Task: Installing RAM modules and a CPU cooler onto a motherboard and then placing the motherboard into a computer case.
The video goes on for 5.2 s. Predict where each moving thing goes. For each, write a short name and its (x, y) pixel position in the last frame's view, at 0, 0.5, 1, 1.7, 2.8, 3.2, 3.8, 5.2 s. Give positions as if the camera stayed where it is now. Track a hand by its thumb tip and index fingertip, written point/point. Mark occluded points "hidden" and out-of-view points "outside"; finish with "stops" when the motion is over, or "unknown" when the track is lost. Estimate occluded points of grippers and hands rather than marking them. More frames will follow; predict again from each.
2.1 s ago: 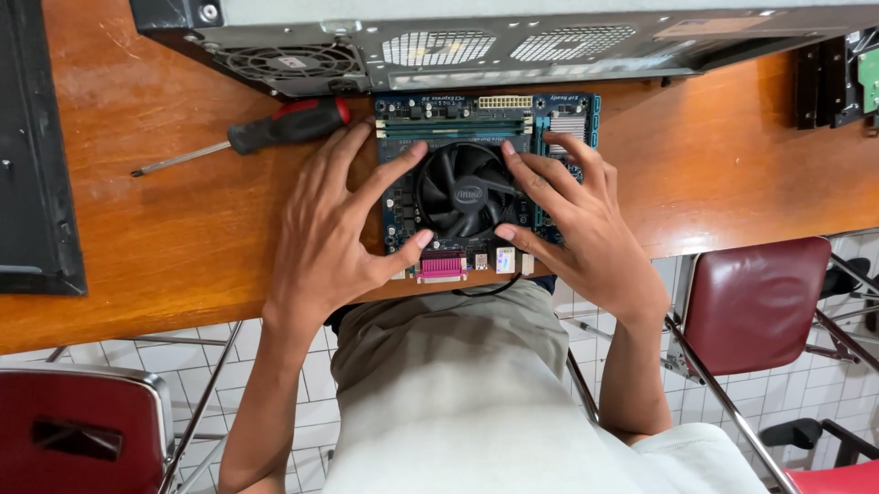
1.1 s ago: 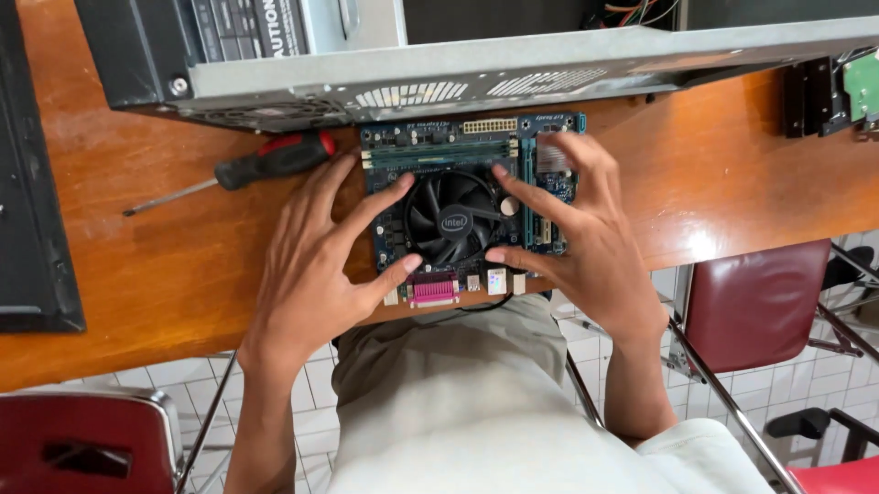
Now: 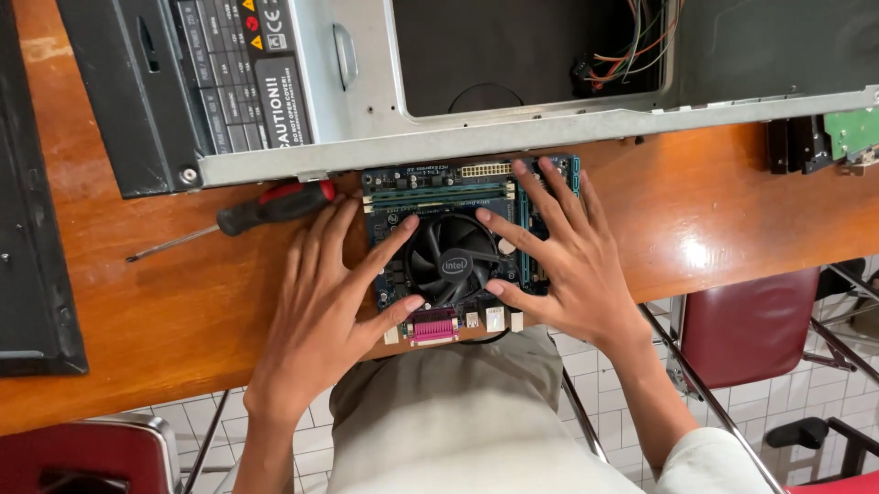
right hand: (486, 282)/(478, 210) (487, 292)/(479, 213) (484, 296)/(484, 211) (519, 246)/(499, 218) (496, 233)/(489, 212) (495, 235)/(482, 218) (491, 233)/(488, 213) (544, 327)/(501, 229)

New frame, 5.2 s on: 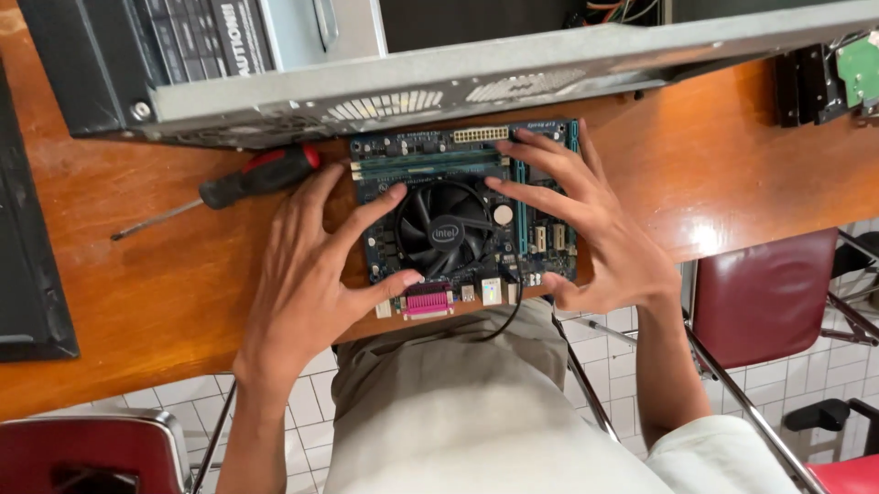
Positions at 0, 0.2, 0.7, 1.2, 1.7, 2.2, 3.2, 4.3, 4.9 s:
black cooler fan cable: (514, 313) (514, 313) (514, 313) (514, 313) (514, 313) (514, 313) hidden (609, 236) (589, 237)
left hand: (412, 276)/(397, 190) (414, 276)/(399, 188) (414, 273)/(397, 191) (416, 271)/(354, 176) (396, 257)/(396, 187) (403, 260)/(398, 187) (437, 359)/(402, 319) (407, 299)/(396, 291) (309, 261)/(320, 260)
right hand: (536, 283)/(489, 185) (480, 258)/(477, 188) (474, 259)/(476, 193) (484, 259)/(479, 181) (484, 259)/(477, 182) (485, 260)/(475, 173) (495, 324)/(504, 303) (536, 269)/(538, 257) (525, 265)/(516, 251)

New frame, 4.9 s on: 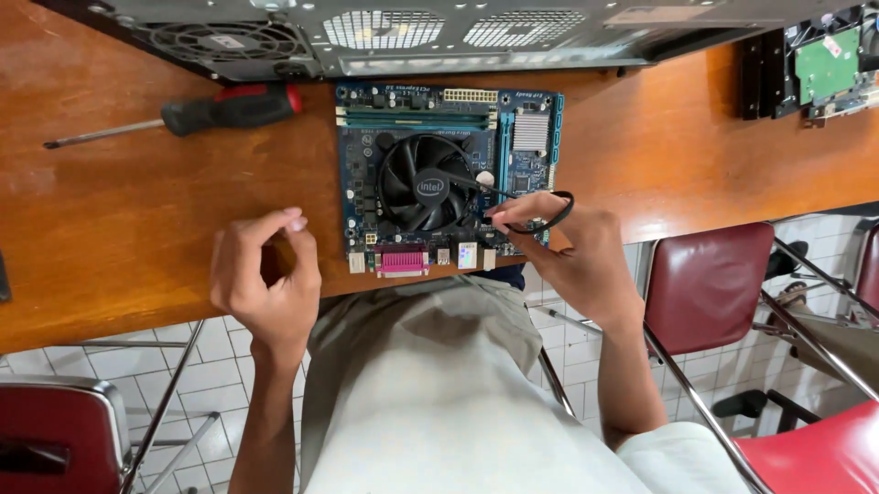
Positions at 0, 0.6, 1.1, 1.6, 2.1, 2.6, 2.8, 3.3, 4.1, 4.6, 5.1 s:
blue motherboard with Intel CPU cooler: (448, 177) (448, 177) (448, 177) (448, 177) (448, 177) (448, 177) (448, 177) (461, 195) outside outside outside
black cooler fan cable: (567, 206) (556, 217) (558, 220) (555, 228) (552, 236) (545, 243) (534, 255) (526, 291) (649, 4) outside outside
left hand: (284, 211)/(297, 210) (288, 213)/(303, 214) (296, 215)/(311, 213) (394, 287)/(336, 218) (388, 268)/(337, 214) (402, 284)/(325, 188) (408, 289)/(303, 157) (388, 332)/(345, 186) unknown
right hand: (503, 232)/(497, 216) (495, 241)/(484, 230) (491, 244)/(483, 238) (495, 252)/(488, 235) (499, 255)/(490, 244) (500, 272)/(488, 256) (585, 253)/(579, 229) (545, 234)/(572, 180) outside outside outside

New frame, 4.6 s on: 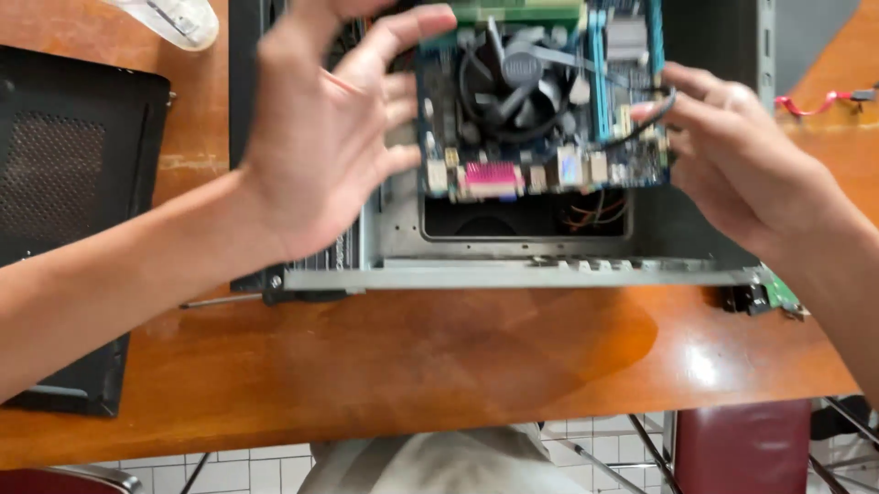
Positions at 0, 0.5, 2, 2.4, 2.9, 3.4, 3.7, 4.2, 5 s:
blue motherboard with Intel CPU cooler: (541, 89) (553, 146) (502, 160) (497, 168) (494, 164) (502, 157) (506, 155) (488, 170) (478, 173)
black cooler fan cable: (663, 108) (662, 142) (567, 202) (571, 209) (576, 217) (578, 216) (587, 215) (569, 233) (553, 247)
left hand: (361, 5)/(465, 2) (475, 33)/(494, 86) (472, 97)/(421, 101) (484, 90)/(429, 72) (489, 107)/(439, 75) (479, 115)/(434, 86) (480, 134)/(438, 84) (483, 147)/(459, 127) (500, 154)/(442, 146)
right hand: (667, 89)/(662, 68) (656, 160)/(654, 131) (567, 181)/(565, 162) (573, 188)/(570, 169) (564, 178)/(566, 158) (561, 174)/(573, 150) (567, 182)/(573, 153) (541, 198)/(557, 176) (519, 201)/(548, 126)

